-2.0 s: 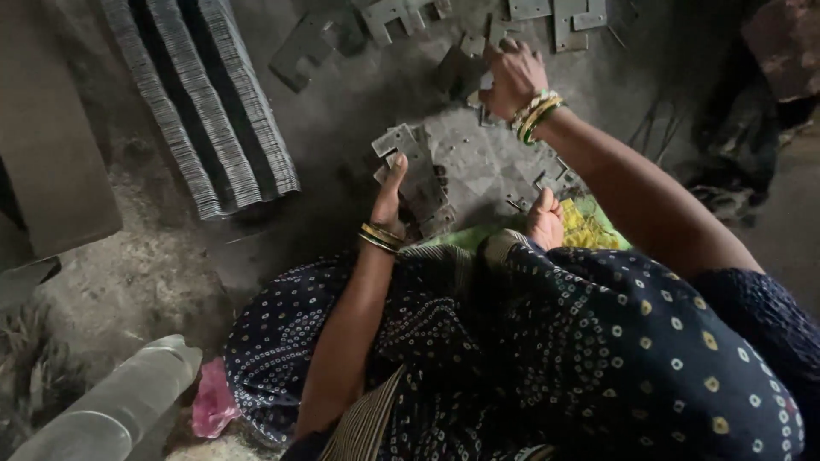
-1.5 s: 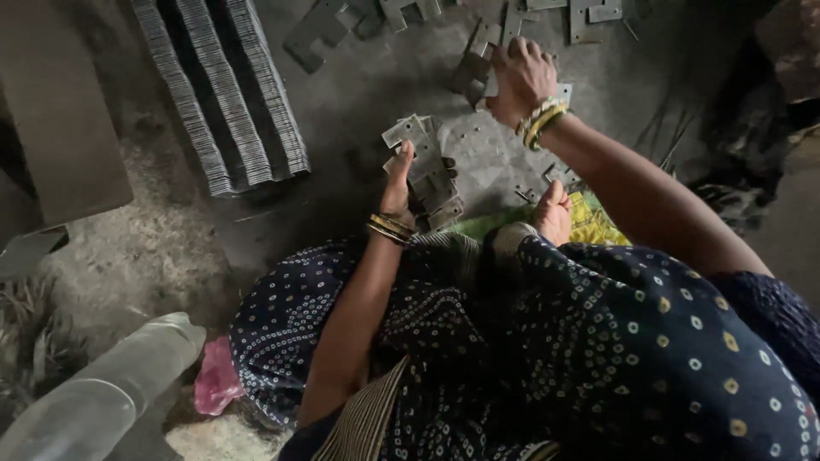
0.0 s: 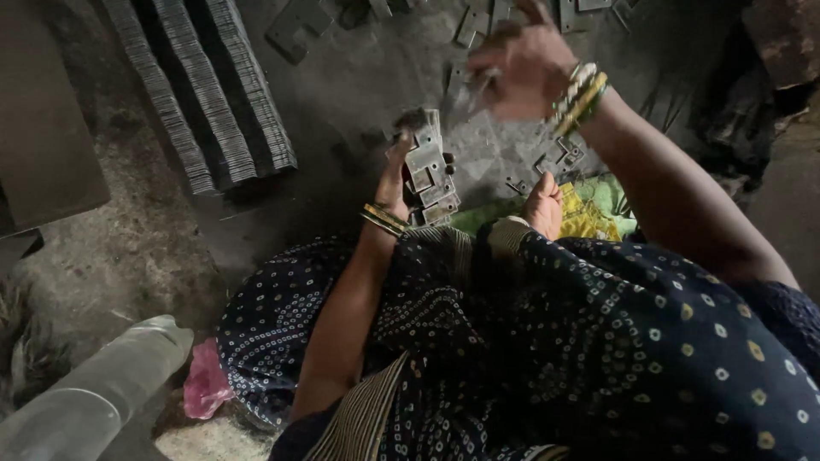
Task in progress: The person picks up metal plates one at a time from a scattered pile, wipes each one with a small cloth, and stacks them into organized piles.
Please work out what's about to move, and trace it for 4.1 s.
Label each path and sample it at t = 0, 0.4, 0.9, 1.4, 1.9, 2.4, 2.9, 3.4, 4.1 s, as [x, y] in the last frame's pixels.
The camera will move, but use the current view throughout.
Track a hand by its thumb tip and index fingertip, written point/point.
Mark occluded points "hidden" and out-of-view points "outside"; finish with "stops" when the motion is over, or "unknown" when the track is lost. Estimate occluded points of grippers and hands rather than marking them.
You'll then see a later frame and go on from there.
thick bunch of notched metal plates: [427, 166] [425, 148] [415, 151] [424, 146] [416, 145] [410, 146] [419, 150] [407, 151] [367, 141]
left hand: [406, 134]/[436, 139] [411, 140]/[429, 140] [397, 141]/[409, 136] [418, 157]/[431, 146] [404, 134]/[417, 127] [404, 140]/[420, 131] [408, 134]/[430, 134] [399, 154]/[415, 143] [354, 136]/[372, 123]
right hand: [490, 83]/[482, 79] [494, 99]/[489, 57] [522, 100]/[519, 61] [556, 118]/[563, 88] [557, 131]/[568, 108] [583, 105]/[605, 79] [546, 110]/[557, 90] [480, 113]/[482, 87] [494, 54]/[498, 11]

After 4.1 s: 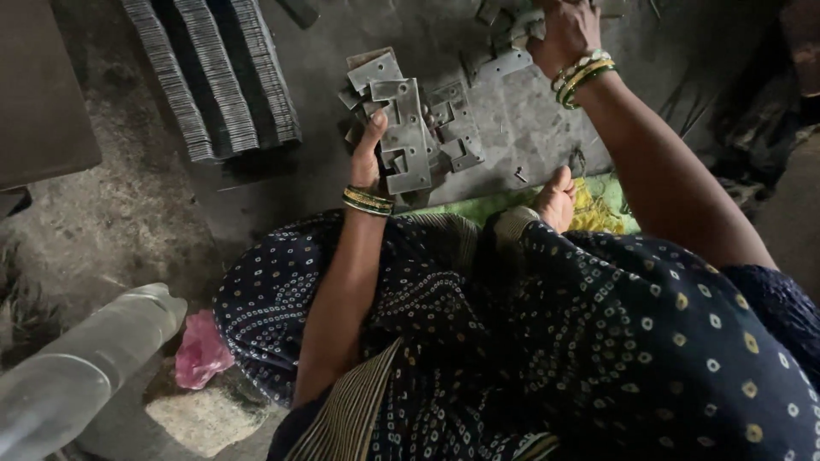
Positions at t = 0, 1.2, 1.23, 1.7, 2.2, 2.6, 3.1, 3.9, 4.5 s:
thick bunch of notched metal plates: [391, 123] [362, 134] [355, 133] [289, 140] [294, 149] [324, 155] [401, 135] [501, 146] [509, 149]
left hand: [378, 116]/[397, 104] [342, 125]/[376, 113] [338, 127]/[371, 113] [262, 137]/[289, 114] [268, 141]/[295, 123] [311, 144]/[330, 132] [404, 163]/[421, 131] [466, 125]/[467, 104] [464, 112]/[472, 94]
right hand: [528, 40]/outside [516, 72]/[541, 30] [516, 72]/[543, 29] [514, 110]/[499, 102] [440, 115]/[439, 109] [453, 144]/[440, 131] [421, 153]/[394, 87] [507, 169]/[529, 117] [524, 165]/[541, 109]

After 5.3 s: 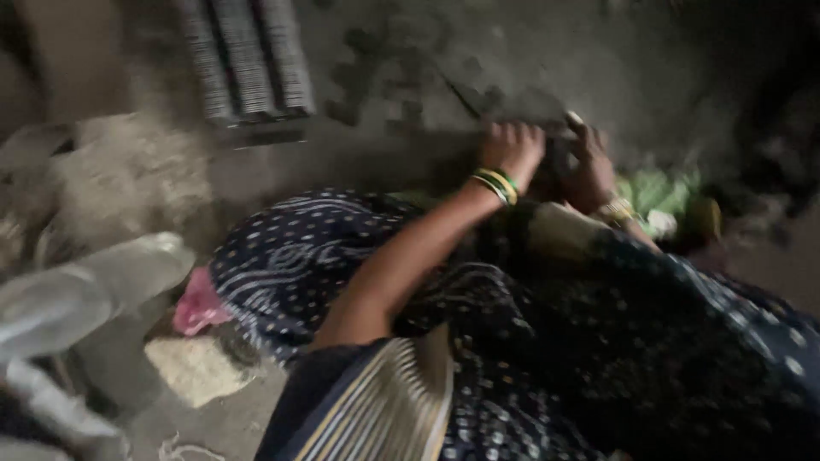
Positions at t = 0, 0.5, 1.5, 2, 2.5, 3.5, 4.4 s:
thick bunch of notched metal plates: [545, 143] [304, 113] [255, 112] [253, 111] hidden hidden hidden
notched metal plate: hidden hidden hidden hidden [337, 43] [249, 56] [299, 89]
left hand: [530, 144]/[532, 136] [320, 136]/[298, 87] [240, 119]/[240, 111] [248, 129]/[257, 112] [180, 48]/[177, 54] [230, 55]/[235, 68] [227, 55]/[217, 56]
right hand: [551, 160]/[567, 119] [526, 166]/[539, 123] [478, 116]/[490, 78] [313, 148]/[291, 99] [334, 58]/[329, 14] [298, 80]/[291, 47] [338, 103]/[327, 79]

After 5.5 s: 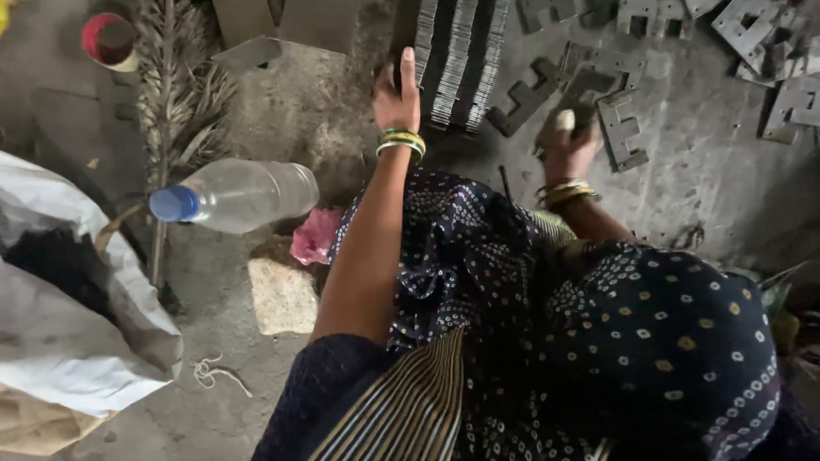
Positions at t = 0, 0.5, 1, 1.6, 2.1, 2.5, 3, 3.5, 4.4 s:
notched metal plate: [579, 100] [496, 74] [484, 87] [463, 120] [521, 65] [498, 119] [515, 98] [584, 185] [603, 199]
left hand: [409, 61]/[387, 61] [439, 73]/[396, 64] [431, 71]/[394, 62] [425, 73]/[393, 59] [419, 73]/[391, 58] [420, 76]/[396, 63] [418, 79]/[394, 68] [476, 82]/[459, 50] [518, 97]/[513, 92]
right hand: [550, 118]/[553, 114] [503, 127]/[520, 106] [495, 137]/[513, 105] [491, 159]/[503, 123] [534, 114]/[544, 88] [510, 123]/[513, 112] [513, 120]/[514, 112] [600, 201]/[597, 188] [620, 162]/[650, 135]

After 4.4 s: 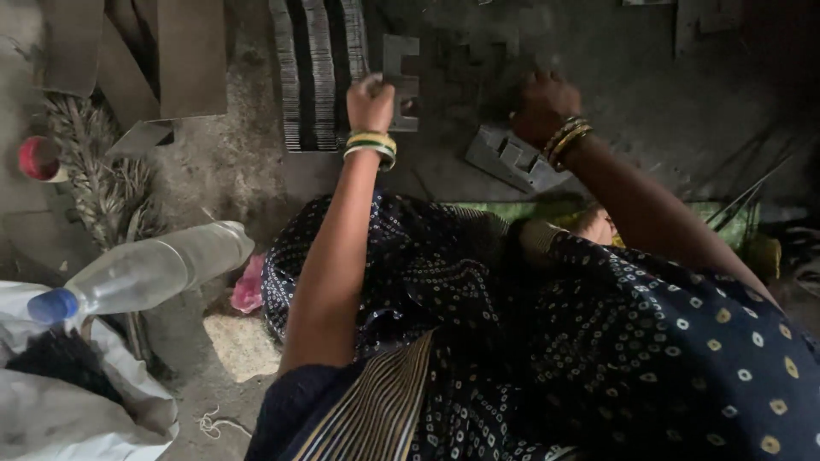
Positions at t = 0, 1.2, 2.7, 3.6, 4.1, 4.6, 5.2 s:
few notched metal plates: [401, 83] [380, 106] [370, 104] [325, 133] outside [95, 320] hidden
left hand: [393, 86]/[390, 82] [391, 125]/[378, 114] [383, 126]/[362, 112] [342, 151]/[311, 136] [12, 455]/outside [112, 360]/[75, 348] outside
right hand: [508, 117]/[528, 81] [449, 89]/[461, 72] [435, 133]/[423, 107] [459, 88]/[463, 72] [472, 97]/[477, 86] [483, 103]/[492, 90] [473, 78]/[484, 64]

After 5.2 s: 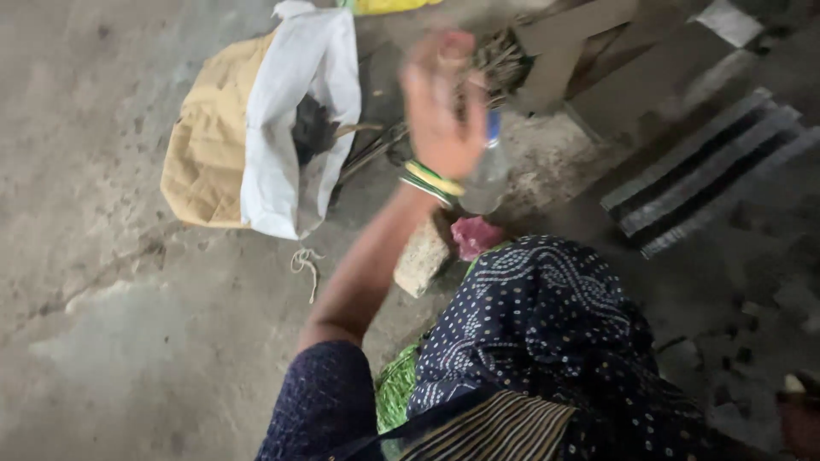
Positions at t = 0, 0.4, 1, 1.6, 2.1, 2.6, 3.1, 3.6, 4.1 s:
small bunch of notched metal plates: hidden hidden [729, 355] [671, 337] [694, 350] [684, 349] [716, 365] [737, 370] [732, 373]
left hand: [474, 84]/[464, 49] outside [726, 360]/[743, 349] [701, 306]/[699, 311] [739, 345]/[741, 342] [736, 350]/[688, 341] [754, 370]/[746, 373] [774, 385]/[761, 383] [765, 394]/[748, 387]
right hand: [777, 371]/[793, 376] outside [780, 402]/outside [755, 406]/[810, 404] [724, 445]/[748, 424] [721, 434]/[719, 421] outside outside outside

